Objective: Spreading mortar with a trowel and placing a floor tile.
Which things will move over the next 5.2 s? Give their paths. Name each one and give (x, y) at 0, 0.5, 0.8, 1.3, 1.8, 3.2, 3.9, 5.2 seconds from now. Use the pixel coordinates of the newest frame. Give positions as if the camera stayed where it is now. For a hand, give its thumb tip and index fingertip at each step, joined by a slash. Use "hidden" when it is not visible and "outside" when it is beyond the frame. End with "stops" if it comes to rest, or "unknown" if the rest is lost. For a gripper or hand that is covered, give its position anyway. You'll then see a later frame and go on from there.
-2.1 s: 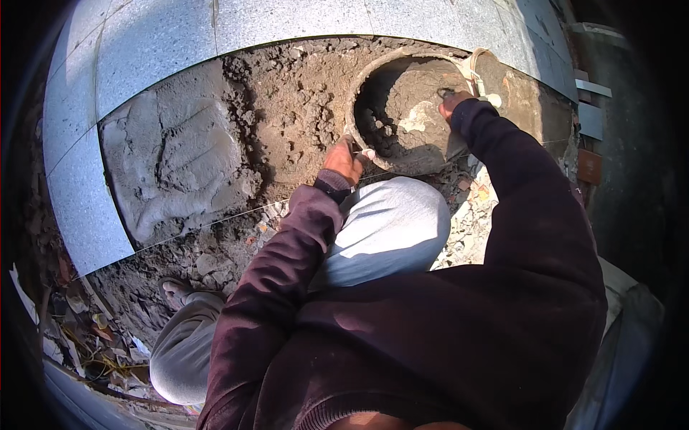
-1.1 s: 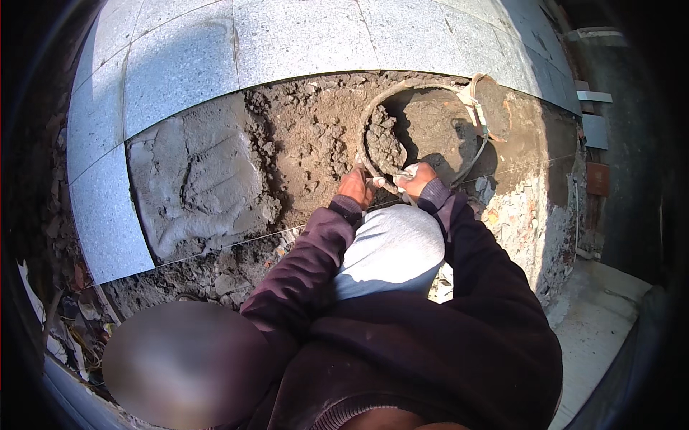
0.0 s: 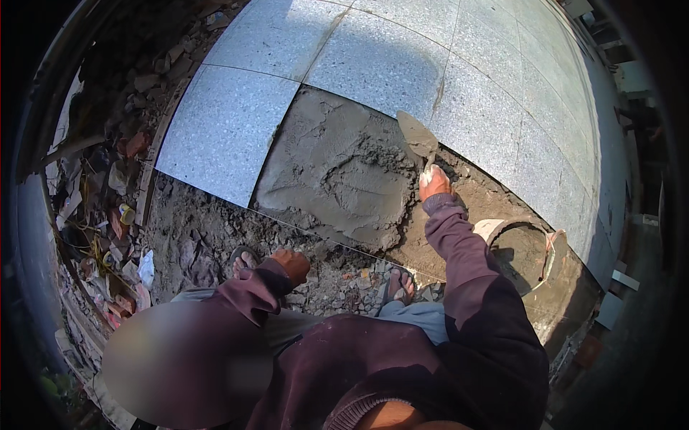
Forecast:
metal mason's trowel with pale handle: (420, 142) (414, 188) (408, 195) (388, 174) (338, 142) (316, 116) (303, 179) (305, 123)
left hand: (301, 281)/(299, 272) (291, 227)/(288, 225) (285, 217)/(286, 213) (277, 208)/(278, 198) (276, 198)/(278, 186) (274, 210)/(280, 193) (251, 157)/(256, 139) (242, 150)/(245, 129)
right hand: (425, 174)/(434, 169) (415, 192)/(406, 200) (410, 200)/(406, 205) (378, 182)/(386, 179) (325, 153)/(336, 148) (316, 137)/(324, 124) (317, 210)/(318, 192) (303, 140)/(315, 138)

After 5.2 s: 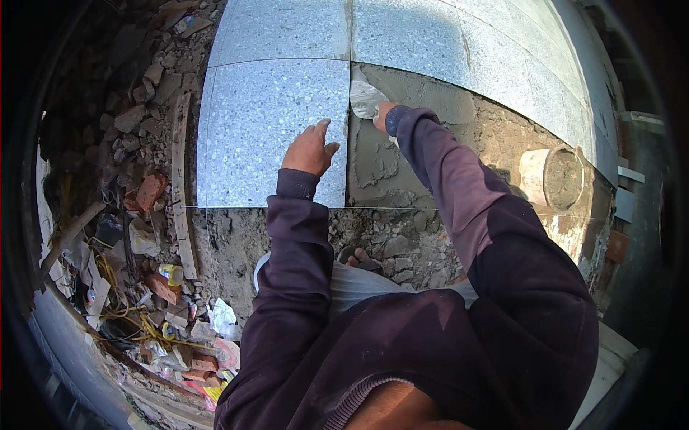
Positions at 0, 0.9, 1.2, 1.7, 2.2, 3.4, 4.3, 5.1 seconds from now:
metal mason's trowel with pale handle: (368, 102) (387, 92) (445, 105) (396, 161) (475, 179) (558, 185) (462, 173) (380, 167)
left hand: (334, 146)/(325, 123) (331, 150)/(324, 126) (339, 148)/(345, 120) (350, 141)/(354, 114) (375, 147)/(375, 121) (458, 254)/(446, 241) (422, 212)/(417, 209) (421, 215)/(424, 211)
right hand: (375, 120)/(381, 115) (395, 113)/(395, 107) (452, 121)/(453, 116) (420, 177)/(413, 167) (502, 185)/(493, 176) (567, 197)/(566, 192) (491, 153)/(479, 150) (404, 147)/(392, 137)

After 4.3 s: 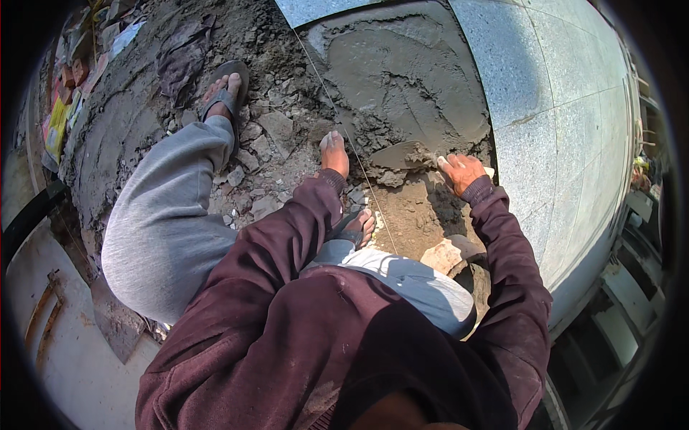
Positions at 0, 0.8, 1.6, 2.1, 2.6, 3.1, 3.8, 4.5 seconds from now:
metal mason's trowel with pale handle: (407, 158) (358, 60) (343, 77) (359, 92) (397, 183) (435, 146) (472, 244) (462, 301)
left hand: (335, 132)/(335, 135) (332, 130)/(338, 142) (324, 125)/(339, 141) (325, 124)/(335, 140) (331, 130)/(332, 141) (328, 129)/(330, 142) (317, 122)/(311, 119) (308, 118)/(301, 121)
right hand: (450, 179)/(444, 163) (396, 70)/(397, 57) (347, 90)/(346, 102) (377, 114)/(385, 110) (418, 216)/(424, 205) (434, 175)/(438, 177) (478, 285)/(488, 279) (446, 311)/(442, 312)

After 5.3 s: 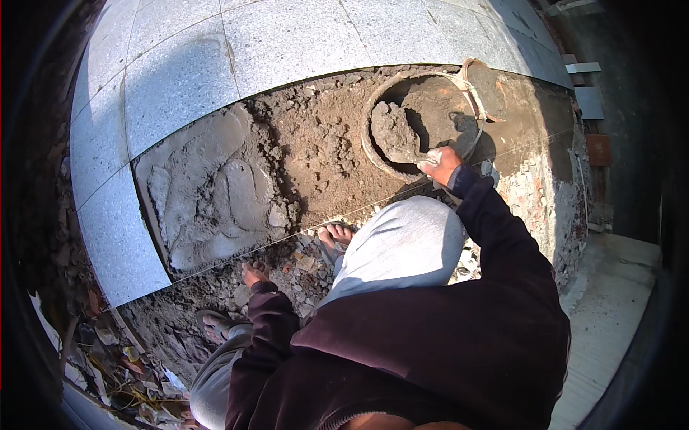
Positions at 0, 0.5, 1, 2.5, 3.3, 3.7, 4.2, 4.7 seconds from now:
metal mason's trowel with pale handle: (401, 140) (284, 133) (262, 188) (294, 198) (405, 147) (412, 148) (303, 139) (211, 132)
left hand: (240, 262)/(251, 260) (137, 347)/(156, 340) (190, 344)/(179, 332) (214, 344)/(196, 323) (178, 313)/(169, 293) (179, 303)/(169, 283) (199, 308)/(190, 295) (195, 283)/(190, 269)
right hand: (422, 163)/(430, 161) (329, 159)/(334, 163) (294, 175)/(290, 168) (315, 171)/(308, 164) (426, 148)/(427, 147) (444, 160)/(447, 151) (345, 134)/(343, 129) (227, 151)/(235, 145)

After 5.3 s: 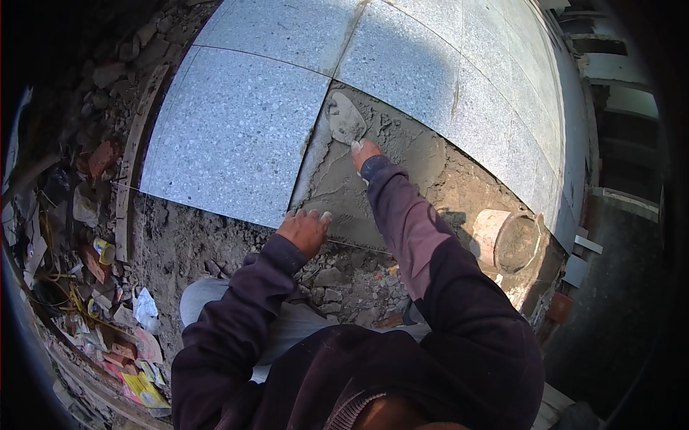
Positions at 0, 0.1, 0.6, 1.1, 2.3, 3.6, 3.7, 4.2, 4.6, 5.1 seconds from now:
metal mason's trowel with pale handle: (347, 121) (361, 120) (432, 172) (375, 106) (353, 107) (335, 223) (347, 222) (372, 224) (373, 214) (395, 223)
left hand: (323, 233)/(323, 219) (321, 233)/(322, 217) (322, 232)/(329, 211) (322, 233)/(323, 216) (330, 244)/(335, 221) (301, 198)/(302, 168) (302, 198)/(303, 169) (323, 211)/(320, 189) (325, 208)/(322, 191) (309, 201)/(303, 188)
right hand: (357, 145)/(362, 147) (373, 148)/(381, 145) (426, 183)/(428, 188) (383, 139)/(392, 131) (374, 139)/(381, 130) (360, 238)/(368, 243) (372, 234)/(383, 240) (401, 232)/(408, 235) (400, 231)/(405, 224) (413, 241)/(417, 245)

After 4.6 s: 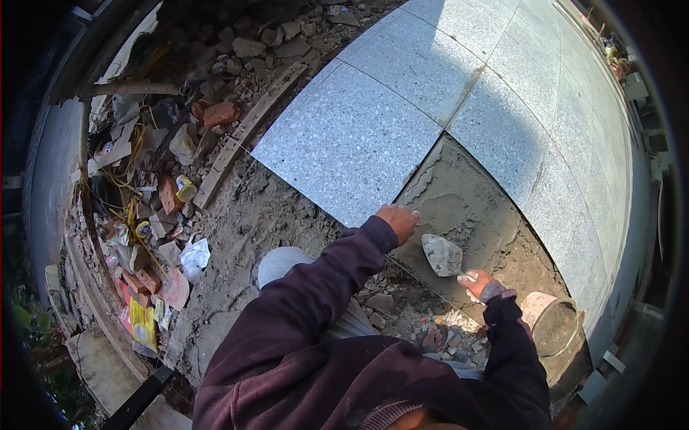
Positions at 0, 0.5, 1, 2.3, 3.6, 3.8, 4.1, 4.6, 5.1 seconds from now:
metal mason's trowel with pale handle: (444, 257) (457, 274) (442, 204) (495, 213) (441, 264) (463, 294) (552, 322) (551, 328) (542, 335)
left hand: (410, 232)/(412, 217) (398, 222)/(397, 210) (375, 214)/(371, 209) (398, 217)/(401, 201) (422, 220)/(425, 202) (428, 223)/(433, 205) (409, 216)/(416, 198) (369, 219)/(374, 198) (391, 223)/(394, 200)
right hand: (461, 278)/(467, 276) (467, 295)/(469, 300) (437, 226)/(438, 232) (483, 225)/(486, 228) (456, 286)/(456, 282) (481, 311)/(482, 303) (554, 351)/(557, 346) (551, 335)/(550, 335) (549, 340)/(548, 343)

